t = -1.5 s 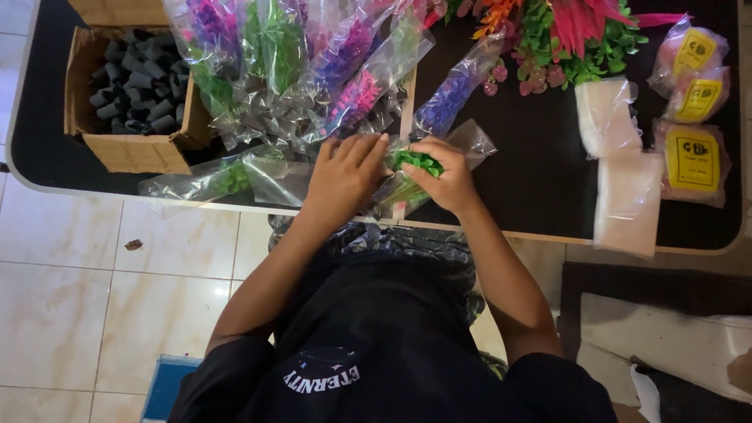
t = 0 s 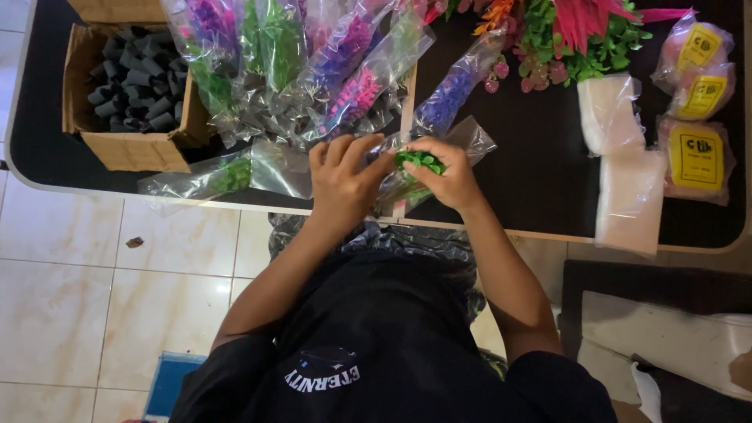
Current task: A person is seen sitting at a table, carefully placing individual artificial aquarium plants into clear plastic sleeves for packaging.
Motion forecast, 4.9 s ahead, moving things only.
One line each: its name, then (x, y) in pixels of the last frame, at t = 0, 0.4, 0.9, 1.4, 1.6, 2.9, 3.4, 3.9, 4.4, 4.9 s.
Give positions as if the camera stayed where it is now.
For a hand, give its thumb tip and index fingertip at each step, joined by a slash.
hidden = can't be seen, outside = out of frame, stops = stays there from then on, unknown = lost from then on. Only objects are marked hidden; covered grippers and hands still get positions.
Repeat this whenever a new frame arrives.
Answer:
left hand: (388, 154)/(390, 155) (389, 165)/(390, 167) (398, 171)/(397, 150) (396, 174)/(401, 153) (398, 175)/(400, 156) (382, 183)/(390, 143) (387, 179)/(396, 152) (407, 183)/(400, 142) (391, 179)/(390, 140) (393, 173)/(390, 135)
right hand: (402, 168)/(404, 152) (406, 166)/(406, 152) (402, 171)/(406, 152) (406, 166)/(409, 152) (400, 169)/(402, 157) (399, 187)/(411, 145) (397, 171)/(400, 156) (407, 163)/(414, 145) (407, 159)/(403, 150) (403, 166)/(396, 161)

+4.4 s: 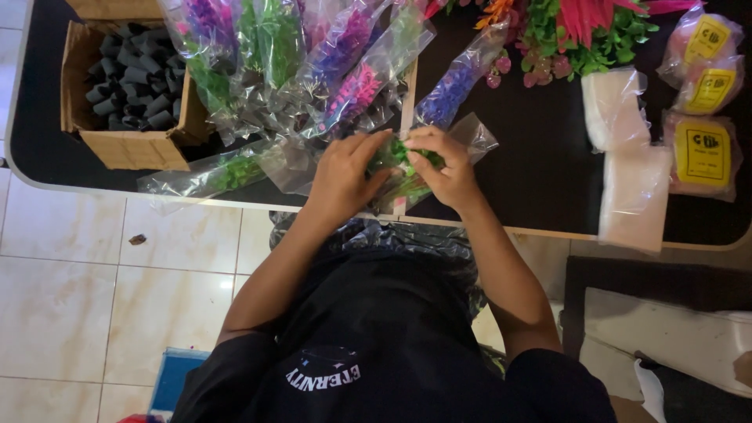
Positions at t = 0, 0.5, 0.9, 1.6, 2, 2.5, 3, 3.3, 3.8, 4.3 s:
left hand: (391, 174)/(390, 134) (393, 168)/(390, 129) (396, 176)/(403, 138) (394, 166)/(394, 133) (398, 173)/(399, 134) (409, 177)/(407, 139) (387, 175)/(396, 143) (390, 175)/(403, 144) (382, 174)/(397, 142) (399, 177)/(406, 147)
right hand: (407, 153)/(403, 144) (403, 160)/(396, 155) (403, 161)/(402, 157) (398, 172)/(406, 127) (402, 165)/(401, 149) (402, 162)/(399, 151) (398, 165)/(398, 154) (399, 166)/(397, 156) (392, 173)/(393, 153) (396, 170)/(402, 156)

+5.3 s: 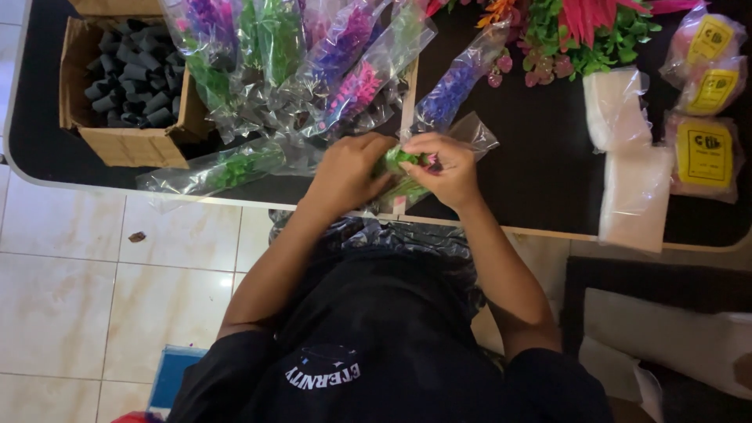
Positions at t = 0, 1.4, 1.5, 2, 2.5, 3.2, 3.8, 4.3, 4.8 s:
green leafy artificial plant: (404, 159) (417, 127) (417, 125) (420, 105) (405, 89) (391, 75) (397, 120) (407, 92) (412, 94)
clear plastic sleeve: (308, 160) (412, 146) (412, 146) (411, 119) (401, 103) (391, 78) (398, 108) (411, 60) (429, 58)
left hand: (389, 177)/(396, 146) (439, 151)/(434, 151) (443, 150)/(444, 148) (449, 133)/(436, 125) (441, 113)/(435, 105) (441, 92)/(436, 83) (441, 104)/(443, 67) (419, 146)/(426, 103) (407, 157)/(418, 102)
right hand: (397, 163)/(403, 152) (429, 118)/(419, 105) (429, 120)/(416, 104) (423, 108)/(435, 91) (401, 132)/(421, 104) (404, 152)/(421, 102) (427, 117)/(396, 81) (422, 57)/(443, 52) (457, 7)/outside

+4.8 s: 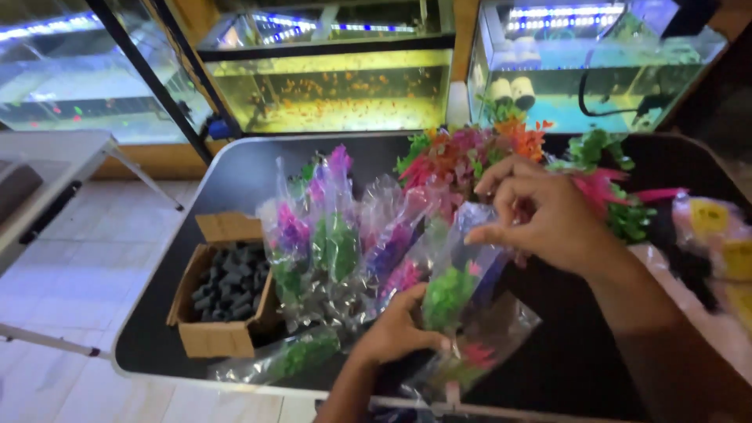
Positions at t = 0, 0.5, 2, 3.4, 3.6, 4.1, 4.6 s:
green leafy artificial plant: (449, 296) (447, 296) (352, 237) (350, 251) (350, 251) (350, 251) (367, 277)
clear plastic sleeve: (458, 270) (458, 272) (354, 221) (354, 230) (354, 230) (354, 230) (379, 251)
bagged red and green spiky plant: (466, 361) (466, 361) (466, 361) (422, 341) (379, 293) (319, 213) (313, 225)
bagged blue-purple plant: (484, 280) (484, 280) (473, 283) (474, 278) (472, 279) (471, 279) (470, 269)
bagged pink and blue plant: (403, 280) (403, 280) (403, 280) (403, 280) (403, 280) (403, 280) (420, 310)
left hand: (452, 347)/(455, 297) (454, 351)/(445, 306) (367, 266)/(345, 255) (419, 359)/(417, 353) (356, 323)/(356, 323) (358, 242)/(316, 220) (439, 346)/(411, 286)
right hand: (472, 238)/(508, 230) (485, 234)/(494, 187) (485, 254)/(487, 256) (493, 251)/(497, 254) (487, 253)/(494, 252) (480, 261)/(492, 254) (472, 263)/(494, 247)

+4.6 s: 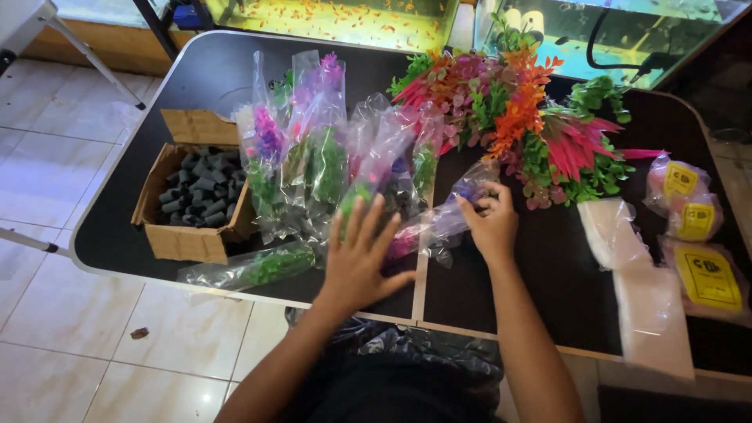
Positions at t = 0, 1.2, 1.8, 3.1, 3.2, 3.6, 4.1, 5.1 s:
green leafy artificial plant: (356, 200) (339, 200) (336, 207) stops
clear plastic sleeve: (372, 174) (343, 163) stops
bagged blue-purple plant: (456, 206) (401, 205) (408, 209) stops
bagged pink and blue plant: (407, 239) (381, 197) (387, 200) (383, 206) stops
folded stack of plastic sleeves: (613, 234) (613, 234) (613, 234) (613, 234) (597, 237) (618, 230) (624, 208) (457, 244)
left hand: (417, 274)/(399, 215) (388, 222)/(385, 190) (420, 257)/(408, 221) (418, 256)/(406, 225) (417, 255)/(407, 225) (416, 255)/(406, 227) (415, 256)/(408, 231) (463, 281)/(463, 205)
right hand: (458, 201)/(482, 187) (405, 221)/(404, 197) (536, 199)/(539, 194) (613, 239)/(625, 237) (621, 236)/(618, 237) (679, 180)/(678, 183) (702, 161)/(688, 153) (546, 208)/(534, 214)

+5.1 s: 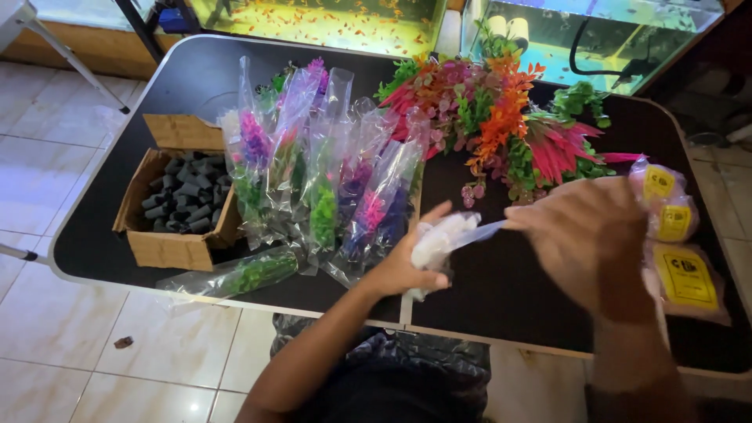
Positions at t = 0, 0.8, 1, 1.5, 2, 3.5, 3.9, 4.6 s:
folded stack of plastic sleeves: (437, 244) (418, 290) (415, 290) (403, 271) (404, 274) (604, 223) (605, 230) (605, 230)
clear plastic sleeve: (484, 231) (567, 207) (525, 199) (445, 225) (445, 225) (445, 225) (445, 225) (453, 236)
left hand: (448, 281)/(447, 205) (428, 280)/(445, 262) (414, 274)/(446, 261) (393, 233)/(425, 231) (404, 265)/(430, 237) (401, 253)/(411, 225) (394, 247)/(408, 225) (396, 248)/(398, 241)
right hand: (527, 208)/(515, 214) (713, 116)/(687, 141) (615, 138)/(613, 155) (469, 250)/(493, 239) (424, 297)/(434, 299) (609, 235)/(630, 233) (502, 233)/(523, 215) (402, 269)/(399, 225)

